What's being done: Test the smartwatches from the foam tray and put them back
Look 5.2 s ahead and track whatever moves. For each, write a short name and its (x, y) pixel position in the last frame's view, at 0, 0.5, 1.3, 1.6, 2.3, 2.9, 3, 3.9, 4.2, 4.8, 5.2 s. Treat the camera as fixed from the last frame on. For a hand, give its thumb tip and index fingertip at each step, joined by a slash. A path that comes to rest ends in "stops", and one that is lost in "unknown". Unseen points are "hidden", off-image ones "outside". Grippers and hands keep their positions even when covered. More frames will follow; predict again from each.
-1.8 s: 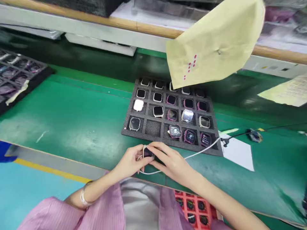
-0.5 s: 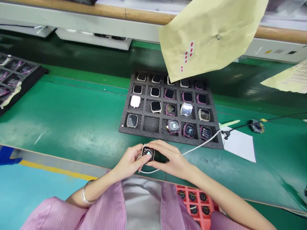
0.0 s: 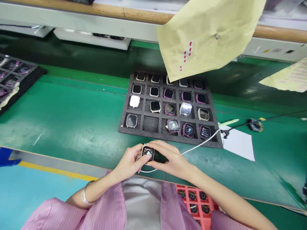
silver smartwatch: (148, 153) (148, 153) (151, 124) stops
silver smartwatch: (131, 121) (131, 121) (131, 121) (129, 119) (133, 145) (133, 149) (133, 149) (135, 149) (138, 142) (132, 123) (132, 123)
black charging dock with white cable: (147, 157) (146, 156) (138, 145) (140, 145) (141, 149) (140, 152) (140, 152) (139, 152) (135, 147) (154, 130) (195, 126)
left hand: (152, 154)/(149, 156) (152, 153)/(149, 155) (139, 151)/(140, 146) (138, 152)/(139, 146) (140, 160)/(135, 147) (139, 152)/(137, 150) (139, 152)/(137, 150) (141, 151)/(138, 150) (140, 162)/(137, 150) (161, 153)/(160, 132) (132, 118)/(131, 121)
right hand: (148, 161)/(146, 146) (148, 161)/(145, 145) (144, 124)/(141, 117) (131, 125)/(135, 119) (137, 149)/(132, 140) (136, 155)/(130, 142) (136, 155)/(130, 142) (134, 157)/(131, 143) (136, 145)/(133, 133) (157, 179)/(148, 179) unknown

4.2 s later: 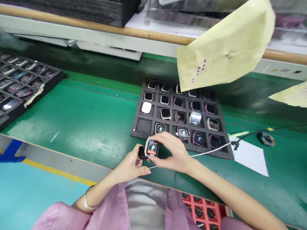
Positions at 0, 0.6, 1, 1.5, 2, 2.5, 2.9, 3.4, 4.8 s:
silver smartwatch: (160, 128) (160, 128) (160, 128) (162, 132) (165, 132) (178, 123) (173, 127) (173, 128) (173, 131)
silver smartwatch: (152, 148) (146, 129) (146, 129) (152, 127) (163, 116) (156, 124) (156, 127) stops
black charging dock with white cable: (142, 153) (164, 138) (204, 137) (255, 136) stops
left hand: (154, 168)/(148, 156) (179, 159)/(177, 139) (145, 124)/(144, 126) (151, 126)/(149, 126) (169, 110)/(162, 107) (162, 127)/(162, 118) (160, 130)/(164, 121) (161, 133)/(163, 122) (161, 134)/(163, 126)
right hand: (150, 151)/(148, 138) (175, 184)/(164, 185) unknown

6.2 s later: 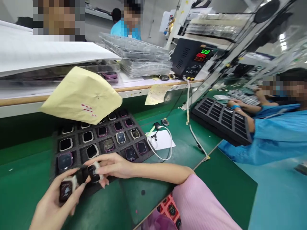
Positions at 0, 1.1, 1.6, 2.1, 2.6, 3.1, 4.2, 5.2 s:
right hand: (99, 174)/(84, 166) (95, 167)/(87, 155) (92, 176)/(84, 167) (93, 176)/(84, 166) (92, 176)/(83, 166) (92, 177)/(84, 167) (94, 172)/(85, 163) (95, 169)/(87, 160)

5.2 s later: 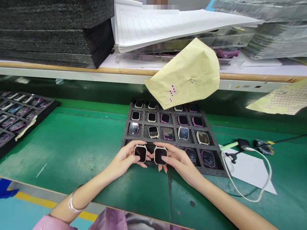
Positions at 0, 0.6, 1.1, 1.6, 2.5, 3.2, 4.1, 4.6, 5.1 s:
left hand: (142, 157)/(146, 145) (145, 162)/(146, 153) (145, 164)/(146, 156) (144, 164)/(146, 155) (143, 162)/(144, 154) (143, 162)/(142, 154) (140, 155)/(145, 144) (144, 160)/(146, 146) (143, 165)/(142, 157)
right hand: (161, 156)/(154, 143) (161, 161)/(153, 149) (161, 159)/(153, 150) (160, 161)/(152, 150) (160, 162)/(152, 150) (161, 161)/(153, 150) (163, 152)/(157, 143) (163, 154)/(156, 143) (162, 160)/(155, 150)

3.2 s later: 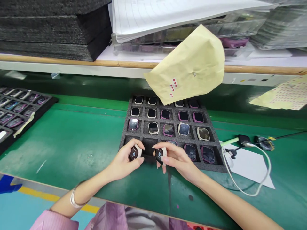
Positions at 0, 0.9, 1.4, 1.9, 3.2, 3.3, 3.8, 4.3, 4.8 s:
silver smartwatch: (160, 155) (161, 148) (162, 150) (160, 154) stops
silver smartwatch: (135, 153) (139, 149) (141, 150) (137, 153) (136, 153) (135, 153) (135, 154) (136, 152) (134, 154)
left hand: (143, 157)/(142, 150) (140, 151)/(145, 140) (144, 156)/(146, 142) (143, 160)/(142, 153) (142, 158)/(141, 152) (142, 158)/(141, 152) (142, 159)/(141, 153) stops
right hand: (162, 157)/(154, 146) (163, 148)/(157, 139) (163, 150)/(156, 139) (163, 156)/(156, 146) (161, 157)/(152, 146) stops

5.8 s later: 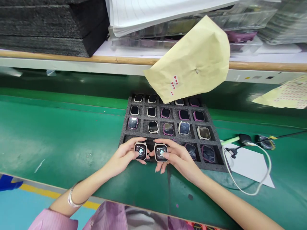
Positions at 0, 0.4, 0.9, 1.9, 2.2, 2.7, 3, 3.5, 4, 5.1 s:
silver smartwatch: (140, 151) (139, 152) (137, 154) (135, 154) (135, 153) (135, 152) (135, 153) (133, 150) stops
left hand: (140, 153)/(146, 139) (144, 156)/(146, 141) (144, 160)/(145, 150) (142, 159)/(145, 150) (142, 159)/(145, 149) (142, 158)/(145, 148) (142, 158)/(145, 148) (141, 156)/(143, 147) (146, 158)/(144, 142) (144, 156)/(143, 144)
right hand: (161, 152)/(154, 141) (161, 151)/(154, 140) (160, 157)/(152, 145) (161, 159)/(153, 144) (160, 158)/(153, 145) (160, 159)/(153, 144) (160, 158)/(152, 144) (160, 159)/(152, 145) (161, 156)/(152, 140) (161, 154)/(154, 139)

